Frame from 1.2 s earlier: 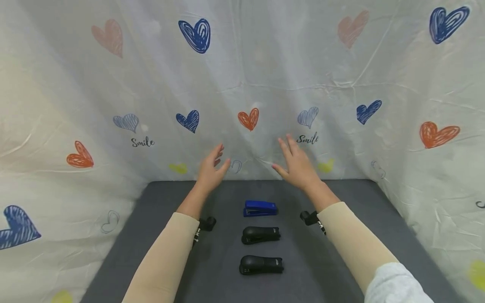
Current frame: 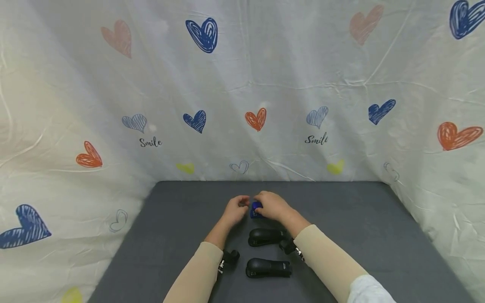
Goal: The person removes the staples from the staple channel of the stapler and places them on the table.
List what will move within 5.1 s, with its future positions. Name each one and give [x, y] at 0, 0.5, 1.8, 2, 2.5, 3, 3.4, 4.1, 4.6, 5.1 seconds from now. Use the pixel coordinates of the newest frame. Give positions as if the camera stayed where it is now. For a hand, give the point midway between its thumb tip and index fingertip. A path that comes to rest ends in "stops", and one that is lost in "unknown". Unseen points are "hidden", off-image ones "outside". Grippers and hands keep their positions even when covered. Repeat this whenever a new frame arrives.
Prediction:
blue stapler: [258, 210] [255, 206] [268, 212] [269, 212] [271, 213] [272, 212] [273, 213] [278, 212] stops
left hand: [247, 203] [255, 214] stops
right hand: [252, 206] [252, 209] [264, 197] [268, 196] [276, 196] [281, 195] [285, 195] [300, 198] [306, 204] [307, 205]

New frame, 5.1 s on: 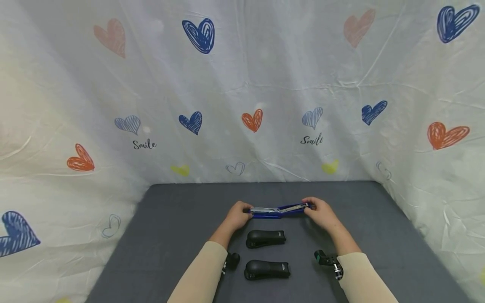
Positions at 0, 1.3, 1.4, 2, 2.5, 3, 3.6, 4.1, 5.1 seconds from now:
blue stapler: [277, 213] [270, 214] [269, 214] [265, 215] [267, 214] [267, 215] [267, 215] [269, 214] [275, 213]
silver staple strip: [267, 210] [267, 210] [267, 210] [264, 210] [265, 209] [264, 209] [265, 209] [266, 208] [279, 198]
right hand: [303, 205] [267, 204] [266, 207] [265, 211] [269, 213] [266, 208] [264, 208] [267, 206] [282, 198]

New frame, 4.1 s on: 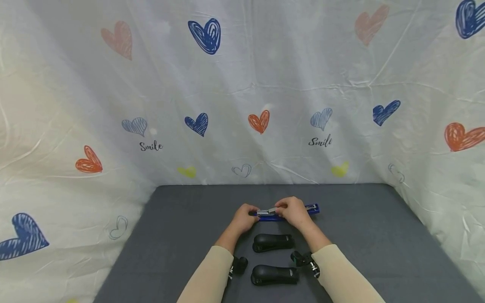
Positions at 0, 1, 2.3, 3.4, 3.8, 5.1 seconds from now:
silver staple strip: [273, 210] [287, 201] [316, 199] [331, 209] [327, 213] [325, 215]
right hand: [274, 209] [289, 200] [318, 198] [333, 209] [330, 212] [330, 210]

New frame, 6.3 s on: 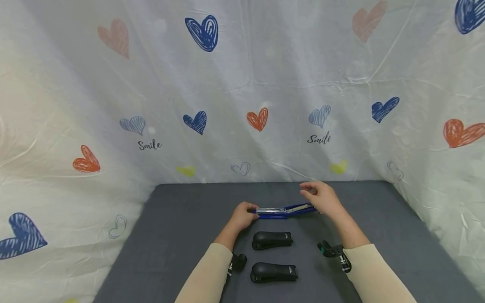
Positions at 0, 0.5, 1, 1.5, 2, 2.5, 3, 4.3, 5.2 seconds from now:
blue stapler: [283, 213] [283, 213] [277, 215] [268, 216] [266, 216] [266, 216] [268, 215] [283, 213] [283, 212]
silver staple strip: [261, 210] [261, 210] [261, 210] [261, 210] [261, 210] [261, 209] [261, 206] [288, 191] [317, 190]
right hand: [300, 189] [282, 192] [270, 205] [266, 212] [263, 211] [261, 208] [263, 204] [291, 190] [321, 189]

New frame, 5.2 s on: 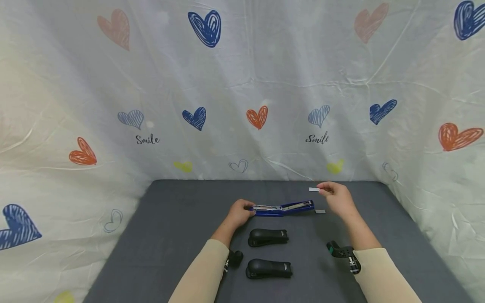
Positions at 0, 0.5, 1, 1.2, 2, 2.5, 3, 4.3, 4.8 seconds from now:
silver staple strip: [314, 189] [328, 193] [333, 201] [334, 205] [334, 212] stops
left hand: [253, 210] [253, 210] [253, 210] [253, 210] [253, 210] [253, 210] [251, 210] [246, 220] [246, 235]
right hand: [318, 188] [331, 193] [337, 202] [338, 205] [339, 211] [340, 207] [333, 194] [281, 201] [257, 226]

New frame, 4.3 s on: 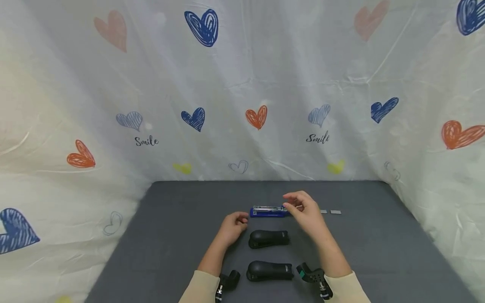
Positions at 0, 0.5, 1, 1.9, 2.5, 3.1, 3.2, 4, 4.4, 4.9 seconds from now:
black stapler: [269, 238] [269, 238] [259, 237] [266, 234] [274, 236] [283, 235] [284, 236] [284, 236] [284, 237] [276, 238]
left hand: [246, 221] [246, 236] [254, 244] [254, 242] stops
right hand: [282, 202] [257, 228] [255, 239] [262, 228] [285, 223] [305, 228] [309, 229] [306, 224] [288, 220] [272, 237]

